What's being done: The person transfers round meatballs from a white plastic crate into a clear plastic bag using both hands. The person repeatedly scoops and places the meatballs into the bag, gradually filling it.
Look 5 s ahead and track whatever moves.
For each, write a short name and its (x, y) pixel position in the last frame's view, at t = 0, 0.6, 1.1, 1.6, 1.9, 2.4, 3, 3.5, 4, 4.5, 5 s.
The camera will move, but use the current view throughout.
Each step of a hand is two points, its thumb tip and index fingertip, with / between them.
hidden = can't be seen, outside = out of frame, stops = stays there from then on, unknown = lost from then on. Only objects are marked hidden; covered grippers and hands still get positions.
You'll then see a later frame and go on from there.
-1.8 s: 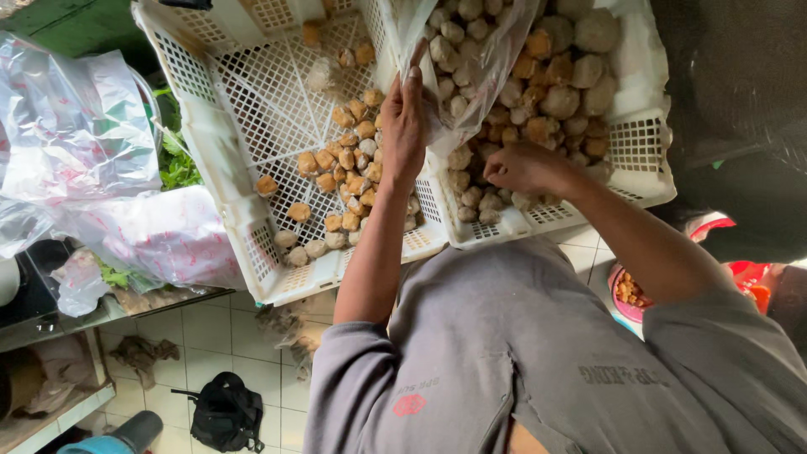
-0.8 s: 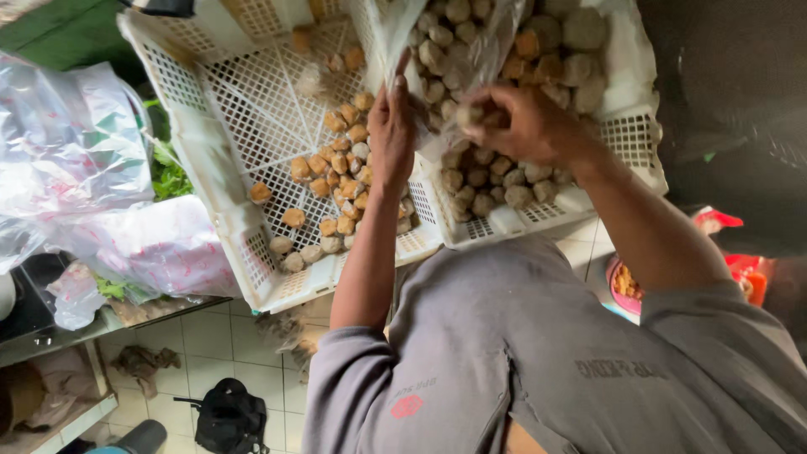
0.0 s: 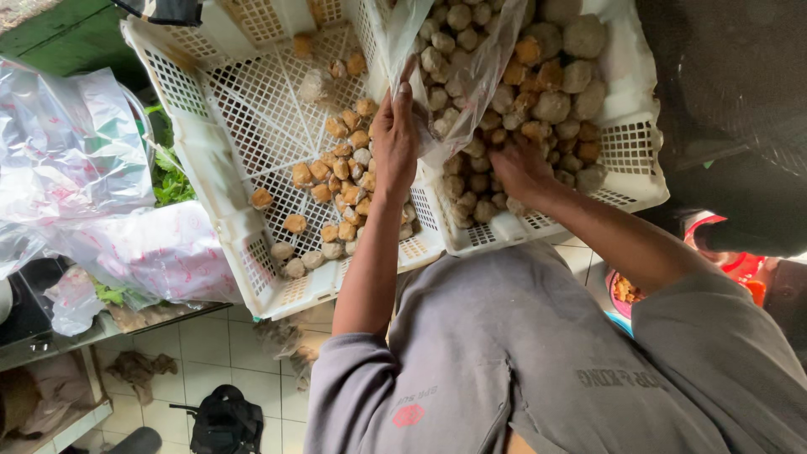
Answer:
clear plastic bag: (454, 73) (456, 76) (455, 74) (457, 76) (457, 77) (460, 75) (460, 70) (457, 67) (459, 62) (447, 47) (456, 72)
handful of grey meatballs: hidden hidden hidden hidden hidden hidden hidden (547, 190) (549, 149) (441, 70) hidden
right hand: (495, 169)/(496, 164) (493, 186)/(495, 181) (483, 187)/(486, 181) (555, 176)/(558, 160) (534, 165)/(533, 160) (527, 180)/(509, 158) (529, 181)/(518, 164) (555, 199)/(545, 183) (563, 127)/(530, 136) (491, 21)/(446, 29) (540, 182)/(546, 172)

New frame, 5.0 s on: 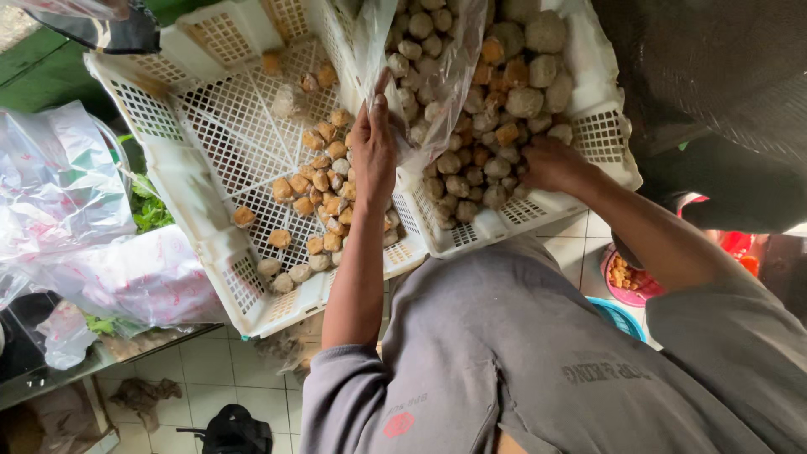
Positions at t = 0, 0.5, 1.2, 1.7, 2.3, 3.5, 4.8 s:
handful of grey meatballs: hidden hidden hidden (491, 194) (525, 142) hidden hidden
right hand: (522, 177)/(527, 166) (529, 183)/(526, 176) (507, 197)/(492, 180) (502, 205)/(487, 192) (515, 137)/(497, 131) (511, 196)/(502, 171) (477, 213)/(484, 198)

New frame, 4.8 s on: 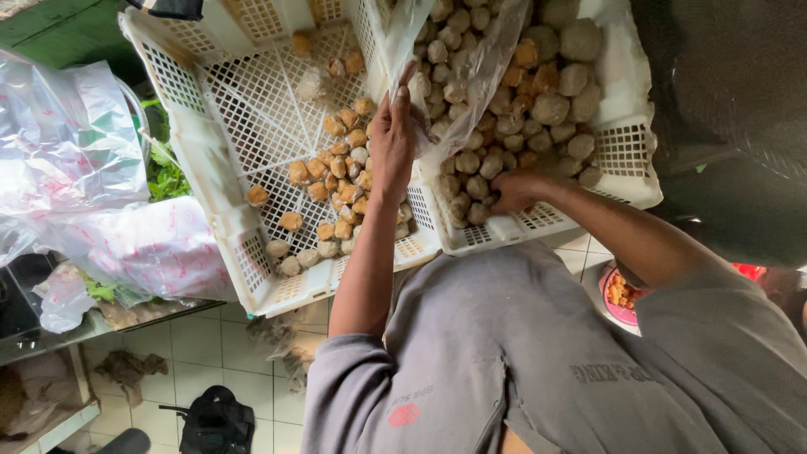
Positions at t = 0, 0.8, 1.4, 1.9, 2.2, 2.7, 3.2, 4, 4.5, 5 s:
clear plastic bag: (456, 73) (457, 45) (456, 66) (458, 67) (457, 66) (456, 61) (458, 49) (453, 72) (458, 73) (458, 68)
handful of grey meatballs: (496, 198) (495, 101) (436, 71) (437, 71) (438, 71) (437, 70) (437, 69) hidden hidden hidden
right hand: (488, 216)/(496, 202) (531, 50)/(473, 76) (526, 105)/(527, 103) (531, 147)/(524, 129) (521, 143)/(514, 129) (518, 166)/(507, 146) (540, 78)/(496, 92) (566, 168)/(563, 157) (531, 145)/(527, 128) (488, 127)/(485, 103)

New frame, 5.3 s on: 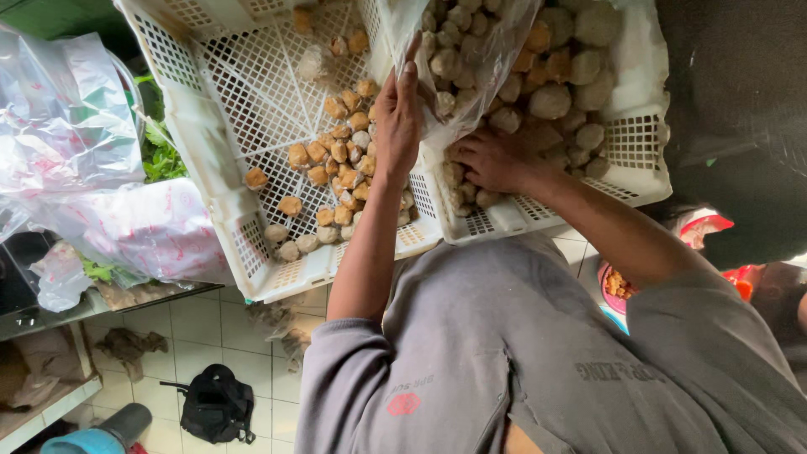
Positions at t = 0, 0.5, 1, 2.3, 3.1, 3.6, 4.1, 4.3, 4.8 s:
clear plastic bag: (464, 58) (463, 61) (465, 62) (467, 52) (469, 44) (469, 34) (470, 19) (470, 11) (465, 31)
handful of grey meatballs: hidden hidden (457, 185) (460, 199) (466, 204) (506, 109) (490, 74) (477, 58) (437, 60)
left hand: (410, 68)/(414, 38) (409, 73)/(413, 42) (410, 72)/(415, 42) (406, 70)/(413, 42) (406, 73)/(415, 45) (411, 73)/(423, 45) (418, 66)/(427, 37) (420, 58)/(429, 28) (407, 67)/(410, 24)
right hand: (469, 173)/(456, 155) (461, 197)/(458, 192) (460, 192)/(455, 180) (465, 215)/(458, 200) (470, 224)/(464, 216) (539, 64)/(489, 80) (518, 27)/(470, 36) (503, 25)/(458, 11) (520, 23)/outside

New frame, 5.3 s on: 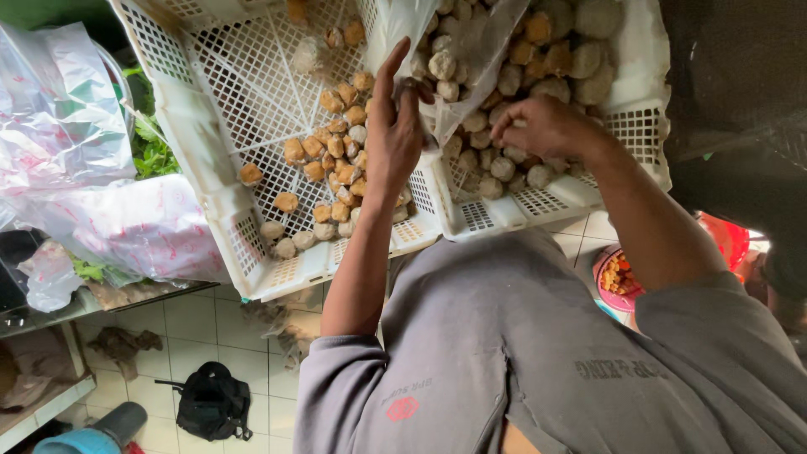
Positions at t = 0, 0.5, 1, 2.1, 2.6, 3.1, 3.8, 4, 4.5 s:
clear plastic bag: (454, 53) (460, 54) (456, 55) (453, 52) (455, 53) (459, 51) (458, 53) (457, 51) (464, 14)
handful of grey meatballs: (553, 101) (569, 136) hidden hidden hidden (531, 108) (514, 140) (512, 138) (469, 80)
left hand: (407, 91)/(403, 44) (401, 91)/(403, 50) (396, 80)/(398, 37) (395, 72)/(399, 31) (394, 71)/(400, 29) (399, 69)/(408, 31) (403, 72)/(411, 33) (401, 80)/(408, 40) (416, 86)/(430, 51)
right hand: (511, 139)/(503, 138) (557, 99)/(538, 130) (567, 170)/(570, 165) (477, 197)/(468, 189) (477, 189)/(476, 184) (508, 126)/(512, 105) (501, 154)/(499, 139) (521, 110)/(494, 115) (537, 19)/(461, 38)

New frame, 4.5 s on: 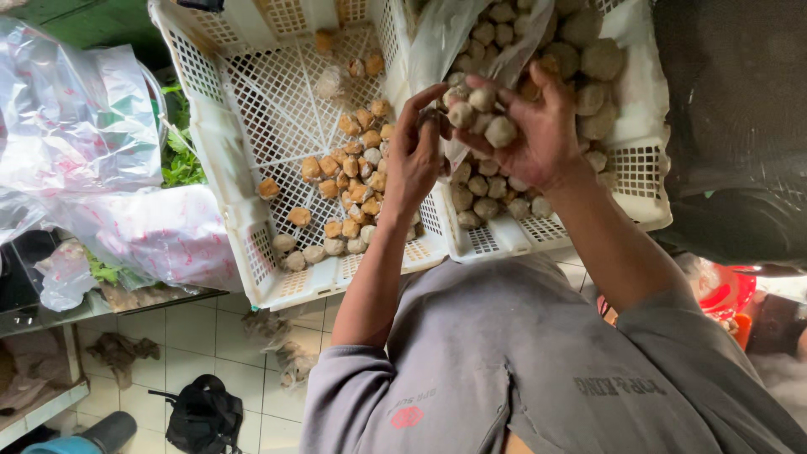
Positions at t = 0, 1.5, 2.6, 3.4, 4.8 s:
clear plastic bag: (477, 55) (467, 84) (328, 287) (341, 232) (303, 406)
left hand: (430, 117)/(445, 87) (423, 99)/(441, 73) (150, 391)/(146, 382) (213, 283)/(207, 264) outside
right hand: (543, 63)/(473, 76) (563, 149)/(571, 135) (562, 131)/(582, 103) (486, 170)/(480, 144) (474, 182)/(477, 161)

